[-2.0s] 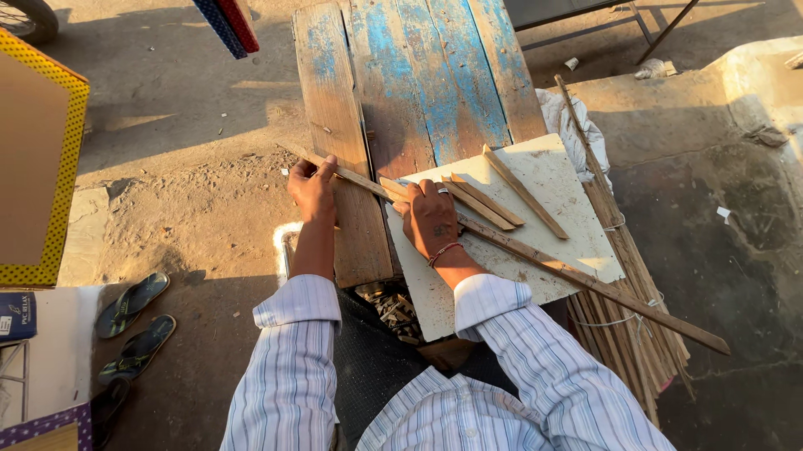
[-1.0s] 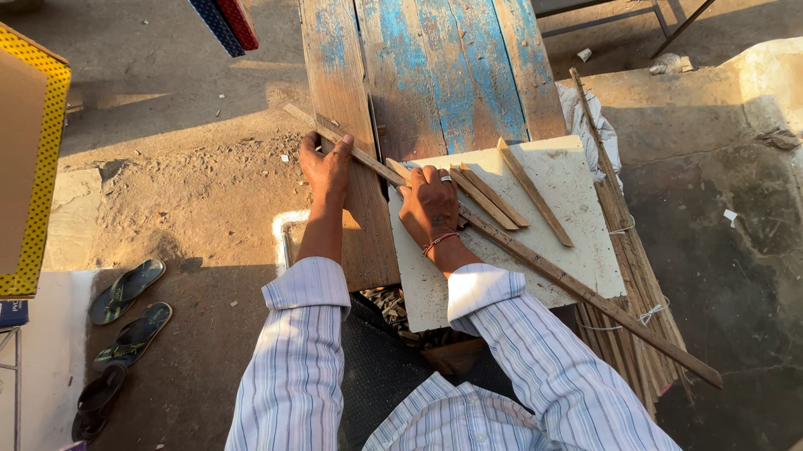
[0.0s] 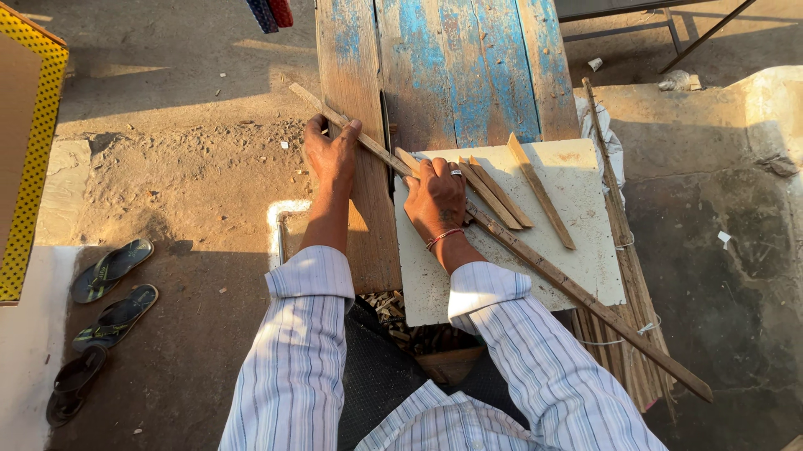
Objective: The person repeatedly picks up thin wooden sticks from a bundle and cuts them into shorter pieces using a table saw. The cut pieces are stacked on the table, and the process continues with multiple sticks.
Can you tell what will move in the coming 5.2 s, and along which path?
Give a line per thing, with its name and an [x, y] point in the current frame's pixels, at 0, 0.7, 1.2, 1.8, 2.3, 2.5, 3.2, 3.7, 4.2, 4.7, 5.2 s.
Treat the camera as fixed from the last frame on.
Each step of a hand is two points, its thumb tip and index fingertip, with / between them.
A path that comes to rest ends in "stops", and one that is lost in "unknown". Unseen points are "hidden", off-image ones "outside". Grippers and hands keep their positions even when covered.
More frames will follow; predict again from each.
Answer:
thin wooden stick: [365, 139] [329, 192] [330, 192] [322, 198] [324, 197] [323, 199] [332, 195] stops
short mitred wooden piece: hidden [444, 208] [435, 214] [429, 209] [426, 210] [425, 209] [426, 200] [421, 188] stops
left hand: [357, 121]/[319, 113] [339, 196]/[315, 185] [339, 193]/[314, 184] [331, 199]/[312, 189] [332, 199]/[313, 190] [332, 200]/[312, 190] [342, 188]/[322, 187] stops
right hand: [409, 180]/[423, 164] [443, 208]/[445, 186] [462, 230]/[465, 226] [424, 212]/[430, 190] [420, 213]/[429, 194] [418, 214]/[429, 193] [419, 201]/[426, 186] [415, 189]/[424, 172] stops

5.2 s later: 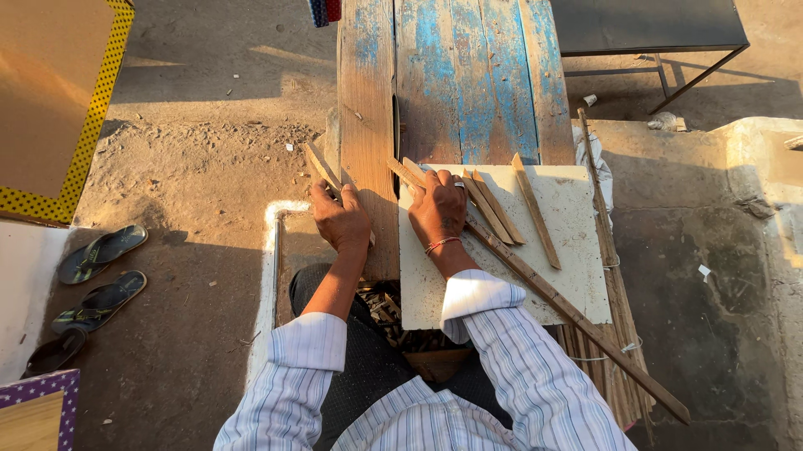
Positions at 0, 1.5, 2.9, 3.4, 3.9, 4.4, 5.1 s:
thin wooden stick: [338, 192] [339, 186] [406, 210] [419, 214] [423, 214] [425, 205] [421, 208]
short mitred wooden piece: [423, 187] [437, 181] [513, 211] stops
left hand: [346, 187]/[325, 183] [345, 180]/[329, 178] [359, 188]/[355, 164] [366, 185]/[368, 169] [370, 184]/[370, 171] [369, 182]/[365, 172] [371, 194]/[373, 184]
right hand: [415, 188]/[426, 174] [418, 168]/[431, 153] [452, 249]/[462, 241] [469, 247]/[471, 244] [468, 249]/[471, 234] [419, 208]/[435, 190] [432, 207]/[434, 201]

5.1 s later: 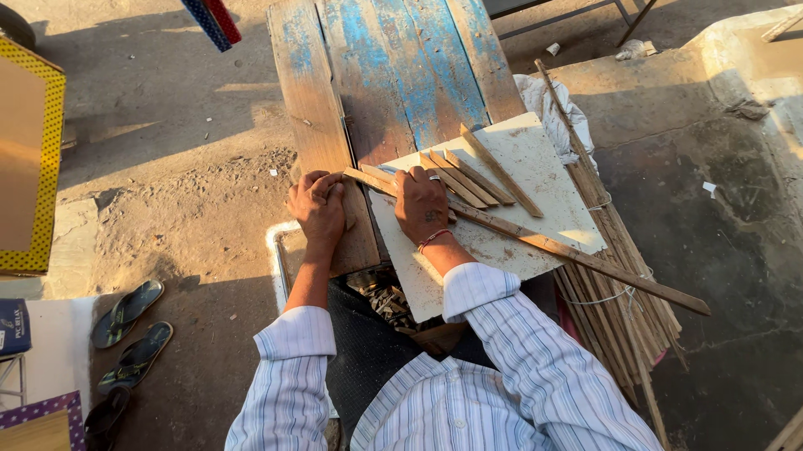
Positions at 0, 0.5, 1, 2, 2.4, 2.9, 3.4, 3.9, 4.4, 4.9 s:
thin wooden stick: [389, 189] [395, 191] [395, 192] [392, 181] [391, 178] [393, 175] [393, 168] [396, 164] [410, 171] [415, 173]
left hand: [341, 189]/[339, 179] [318, 184]/[308, 178] [320, 188]/[308, 181] [327, 186]/[314, 179] [328, 187]/[317, 184] [327, 185]/[317, 182] [322, 179]/[315, 179] [319, 172]/[314, 172] [347, 177]/[340, 168] [333, 187]/[336, 196]
right hand: [397, 185]/[398, 180] [388, 192]/[396, 176] [394, 193]/[394, 173] [379, 178]/[387, 161] [379, 175]/[387, 158] [379, 171]/[387, 155] [380, 165]/[388, 150] [384, 158]/[392, 144] [397, 168]/[396, 153] [422, 170]/[422, 122]

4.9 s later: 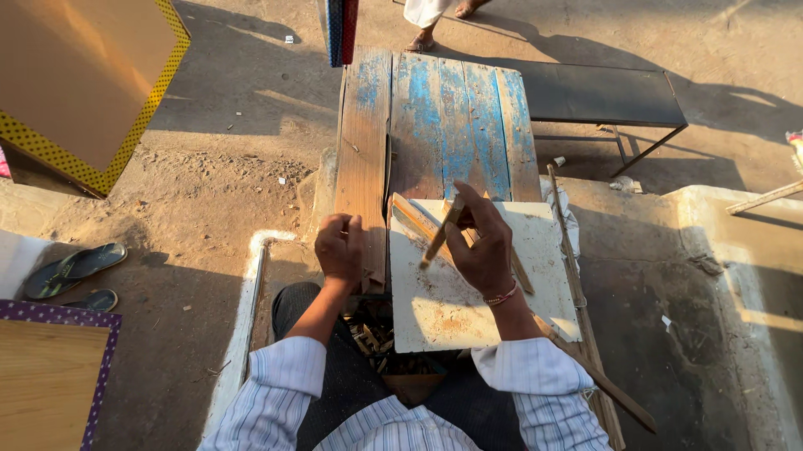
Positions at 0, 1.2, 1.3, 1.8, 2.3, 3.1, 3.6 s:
thin wooden stick: [443, 229] [401, 224] [401, 224] [402, 225] [406, 223] [403, 217] [403, 216]
left hand: [356, 217]/[355, 226] [336, 224]/[334, 225] [336, 223]/[334, 225] [340, 224]/[336, 224] [349, 222]/[341, 221] [350, 226]/[344, 227] [348, 228]/[343, 229]
right hand: [449, 228]/[464, 189] [396, 228]/[411, 220] [397, 228]/[411, 221] [399, 228]/[411, 218] [400, 225]/[411, 215] stops

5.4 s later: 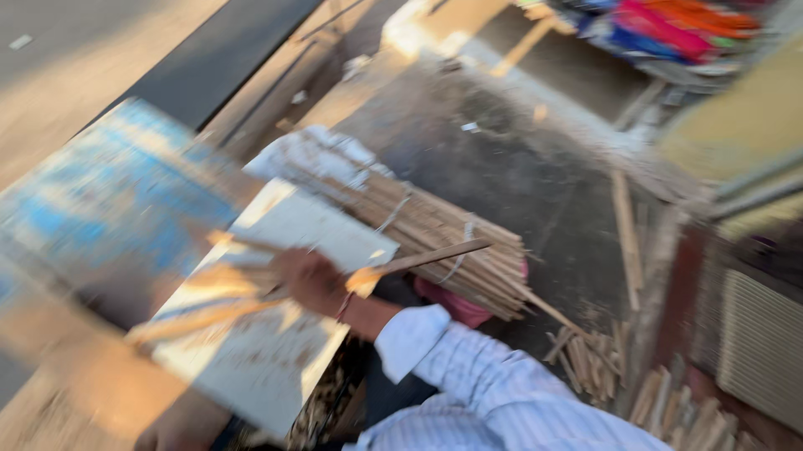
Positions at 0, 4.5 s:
thin wooden stick: [263, 251] [284, 254]

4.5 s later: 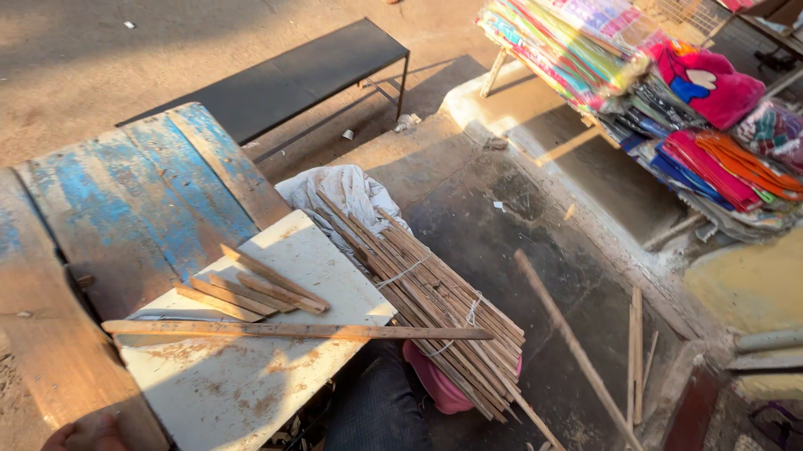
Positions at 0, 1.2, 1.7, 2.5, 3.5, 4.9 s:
long thin wooden stick: hidden [295, 142] [295, 151] [211, 222] outside [31, 353]

